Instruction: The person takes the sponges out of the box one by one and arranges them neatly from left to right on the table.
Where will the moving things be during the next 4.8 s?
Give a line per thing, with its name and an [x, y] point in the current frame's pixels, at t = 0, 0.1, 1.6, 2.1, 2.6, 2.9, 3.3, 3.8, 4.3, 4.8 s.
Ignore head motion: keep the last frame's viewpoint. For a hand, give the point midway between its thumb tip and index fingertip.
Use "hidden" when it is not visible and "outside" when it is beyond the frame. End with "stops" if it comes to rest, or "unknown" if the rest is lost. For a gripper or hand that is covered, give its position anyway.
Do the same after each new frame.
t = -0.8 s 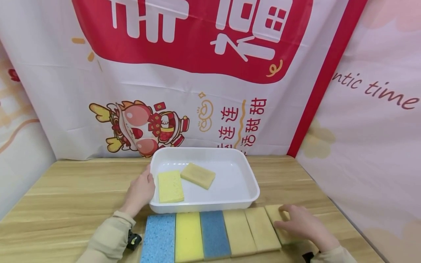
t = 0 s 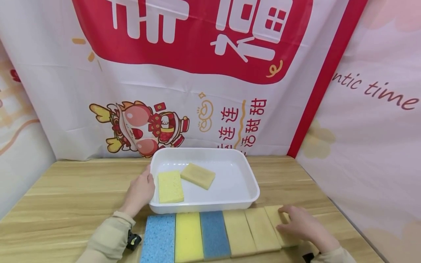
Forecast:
right hand: [274, 218] [274, 218] [273, 219] [272, 218] [271, 210] [260, 191] [217, 173] [191, 176] [187, 177] [185, 175]

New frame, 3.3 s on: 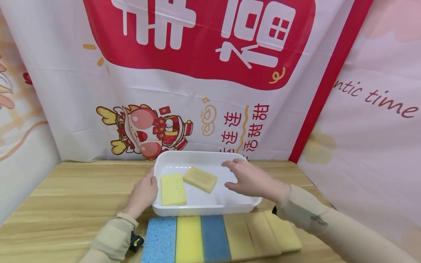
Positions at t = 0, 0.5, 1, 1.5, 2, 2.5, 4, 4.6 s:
right hand: [221, 176] [195, 179] [190, 179] [188, 177] [188, 178] [188, 181] [192, 181] [194, 183]

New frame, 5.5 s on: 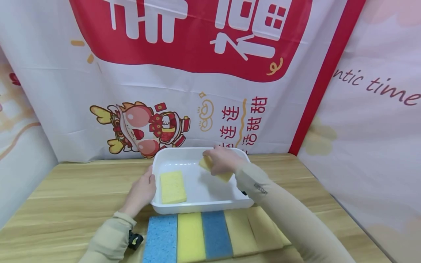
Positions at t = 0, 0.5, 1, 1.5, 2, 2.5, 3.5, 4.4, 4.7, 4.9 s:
tan-yellow sponge: [216, 168] [223, 167] [232, 171] [243, 173] [259, 180] [271, 191] [290, 203] [299, 212] stops
right hand: [205, 164] [212, 161] [222, 163] [235, 166] [251, 175] [263, 183] [279, 194] [288, 201] [291, 203] [292, 204]

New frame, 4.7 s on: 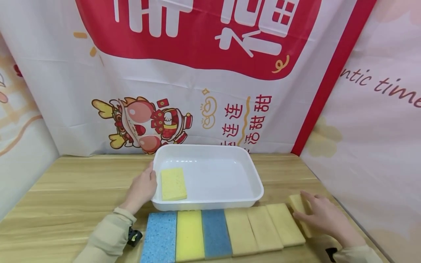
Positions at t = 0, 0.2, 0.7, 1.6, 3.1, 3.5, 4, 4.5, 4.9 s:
tan-yellow sponge: [303, 215] [304, 215] [304, 220] [303, 222] [303, 222] [303, 222] [303, 223] [294, 225] [294, 225]
right hand: [293, 204] [294, 205] [292, 211] [290, 212] [290, 210] [290, 210] [291, 209] [263, 189] [210, 174]

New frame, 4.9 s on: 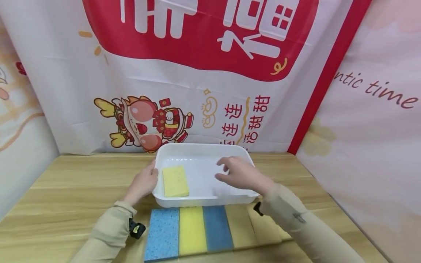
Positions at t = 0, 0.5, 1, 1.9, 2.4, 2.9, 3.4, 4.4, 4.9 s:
right hand: [213, 172] [185, 169] [168, 171] [165, 170] [160, 176] [160, 179] [162, 185] [162, 184] [165, 183]

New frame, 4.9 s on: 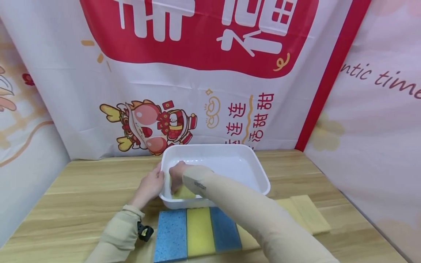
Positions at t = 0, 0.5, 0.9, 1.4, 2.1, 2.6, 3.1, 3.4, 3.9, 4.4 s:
light yellow sponge: [183, 185] [184, 185] [186, 185] [191, 185] [201, 176] [227, 172] [245, 184] [259, 186] [299, 195] [315, 204]
right hand: [171, 185] [171, 185] [173, 185] [175, 184] [185, 176] [209, 168] [229, 179] [247, 184] [285, 188] [302, 194]

